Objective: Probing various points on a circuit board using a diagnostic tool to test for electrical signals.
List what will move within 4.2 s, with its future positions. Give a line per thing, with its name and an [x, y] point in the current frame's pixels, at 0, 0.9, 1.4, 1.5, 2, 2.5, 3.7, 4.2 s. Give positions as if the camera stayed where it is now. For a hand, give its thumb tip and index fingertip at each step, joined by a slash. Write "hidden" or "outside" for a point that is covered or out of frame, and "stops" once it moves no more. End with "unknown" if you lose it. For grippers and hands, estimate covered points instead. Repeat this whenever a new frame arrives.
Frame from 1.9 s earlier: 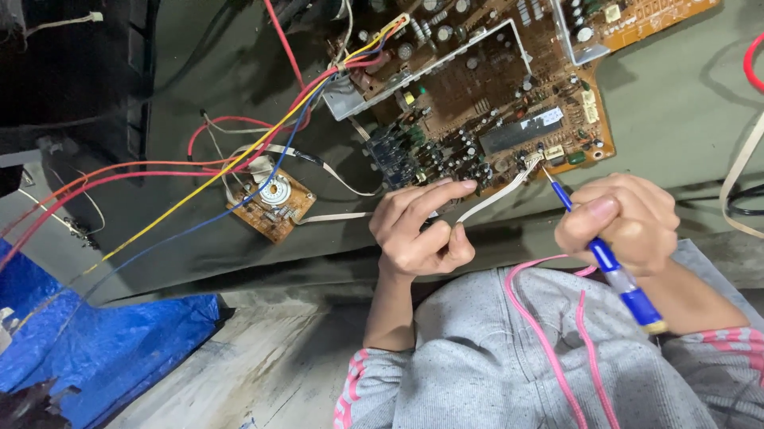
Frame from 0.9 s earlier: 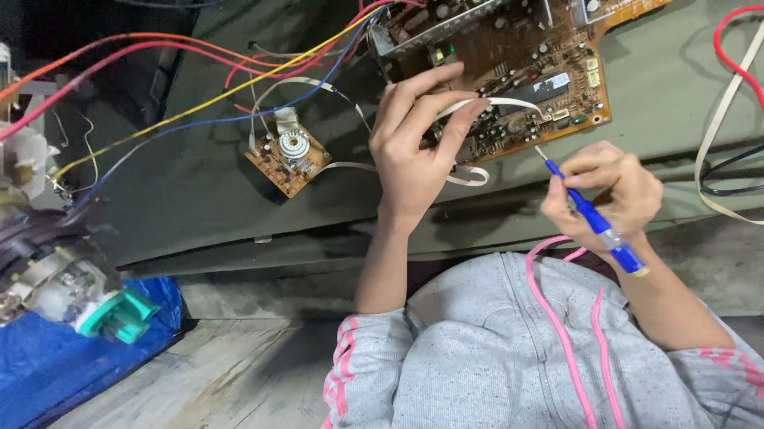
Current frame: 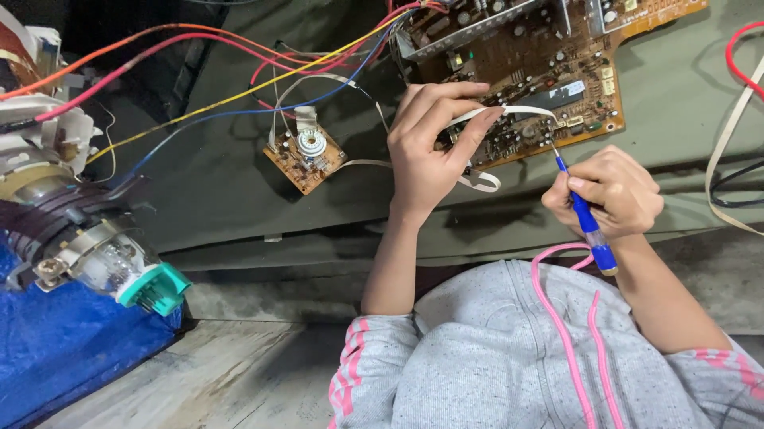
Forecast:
blue tester screwdriver: [585, 216] [582, 208] [583, 205] [582, 205] [582, 205] [584, 203] [573, 205] [560, 208]
right hand: [567, 165]/[581, 190] [560, 157]/[574, 182] [554, 158]/[573, 181] [555, 157]/[573, 182] [559, 158]/[576, 179] [560, 156]/[579, 182] [546, 164]/[567, 182] [548, 164]/[562, 188]

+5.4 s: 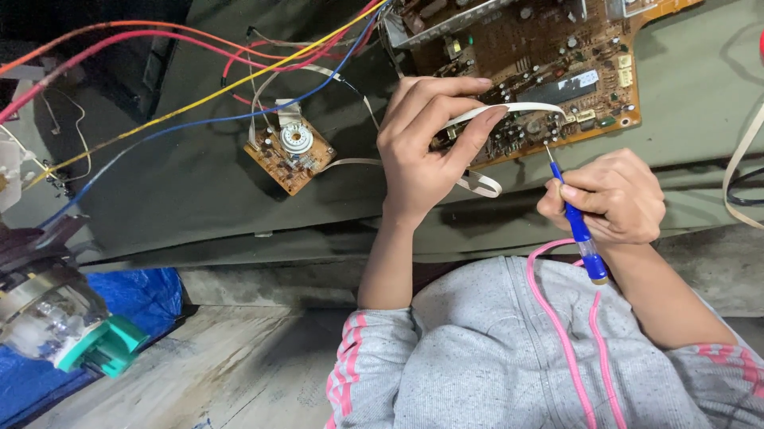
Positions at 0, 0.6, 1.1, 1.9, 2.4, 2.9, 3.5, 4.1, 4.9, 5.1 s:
blue tester screwdriver: [575, 219] [575, 218] [593, 218] [622, 205] [616, 203] [616, 206] [612, 205] [617, 210] [606, 210] [614, 213]
right hand: [556, 171]/[575, 200] [557, 169]/[570, 199] [572, 167]/[589, 196] [576, 166]/[608, 183] [574, 165]/[601, 182] [573, 164]/[601, 182] [571, 165]/[595, 177] [579, 167]/[611, 188] [571, 167]/[594, 183] [578, 170]/[607, 189]

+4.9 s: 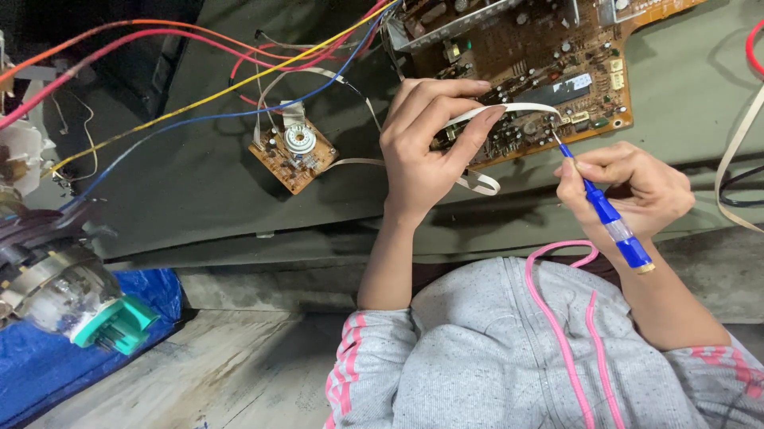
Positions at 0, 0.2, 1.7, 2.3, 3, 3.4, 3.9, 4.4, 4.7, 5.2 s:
right hand: [567, 166]/[589, 181] [574, 168]/[602, 186] [560, 174]/[587, 196] [550, 181]/[579, 193] [577, 173]/[606, 193] [576, 170]/[599, 195] [571, 172]/[596, 197] [571, 167]/[596, 191] stops

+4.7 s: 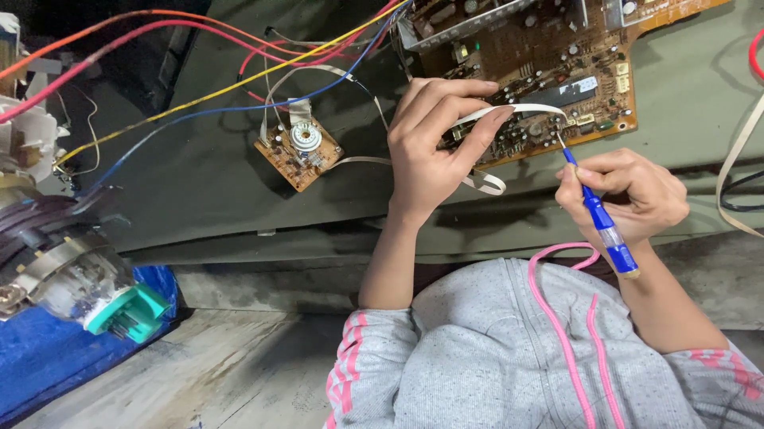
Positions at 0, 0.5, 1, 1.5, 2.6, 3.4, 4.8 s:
blue tester screwdriver: [596, 210] [600, 210] [602, 209] [605, 206] [597, 219] [666, 201] [615, 200]
white ribbon cable: [492, 110] [492, 109] [492, 112] [493, 112] [491, 118] [575, 184] [446, 193]
left hand: [504, 114]/[490, 110] [504, 115]/[490, 110] [504, 115]/[490, 110] [504, 116]/[490, 111] [504, 126]/[496, 114] [548, 222]/[562, 217] [543, 226]/[541, 222]
right hand: [570, 165]/[593, 189] [572, 169]/[595, 188] [567, 170]/[589, 185] [571, 168]/[589, 184] [564, 186]/[589, 180] [612, 168]/[642, 165] [575, 155]/[594, 173]

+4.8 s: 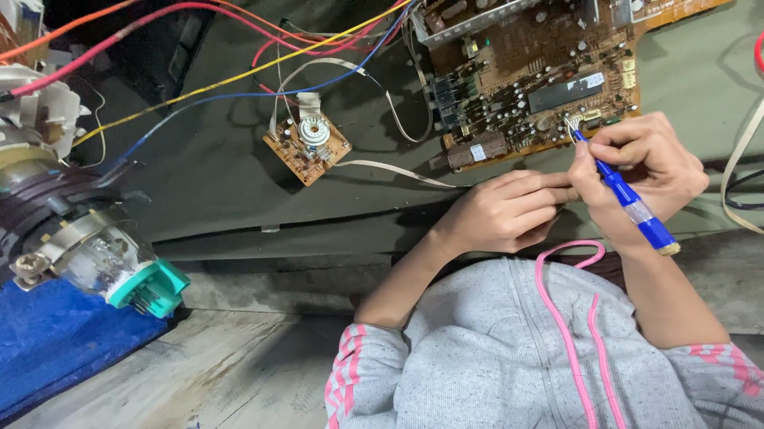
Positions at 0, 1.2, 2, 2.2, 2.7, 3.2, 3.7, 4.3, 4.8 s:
blue tester screwdriver: [622, 191] [614, 188] [607, 211] [601, 209] [592, 210] [588, 210] [583, 210] stops
white ribbon cable: [451, 186] [451, 185] [450, 182] [448, 183] [509, 226] stops
left hand: [549, 218]/[547, 214] [548, 218]/[551, 212] [546, 215]/[557, 202] [553, 224]/[531, 217] [484, 157]/[460, 134] [486, 155]/[468, 137] [485, 155]/[467, 138] [482, 155]/[465, 138] [486, 150]/[466, 135]
right hand: [582, 147]/[601, 164] [576, 148]/[594, 162] [564, 176]/[582, 186] [560, 174]/[578, 184] [556, 171]/[579, 185] [554, 170]/[571, 184] stops

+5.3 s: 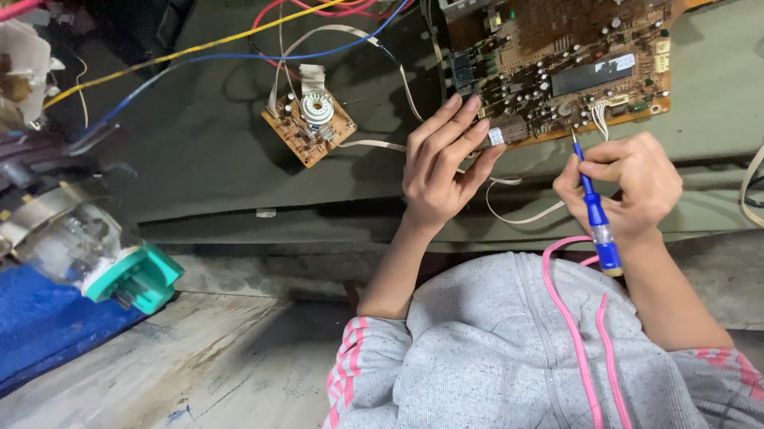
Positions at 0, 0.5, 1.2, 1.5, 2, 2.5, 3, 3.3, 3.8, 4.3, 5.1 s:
blue tester screwdriver: [593, 206] [589, 205] [587, 202] [584, 201] [593, 206] [599, 211] [583, 206] [575, 207] [570, 210] [593, 210] [583, 207]
right hand: [574, 155]/[596, 174] [574, 152]/[591, 174] [569, 156]/[584, 179] [562, 158]/[580, 175] [574, 153]/[592, 175] [567, 164]/[590, 183] [558, 158]/[575, 180] [552, 160]/[569, 183] [551, 164]/[566, 183] [563, 164]/[581, 181] [555, 160]/[571, 181]

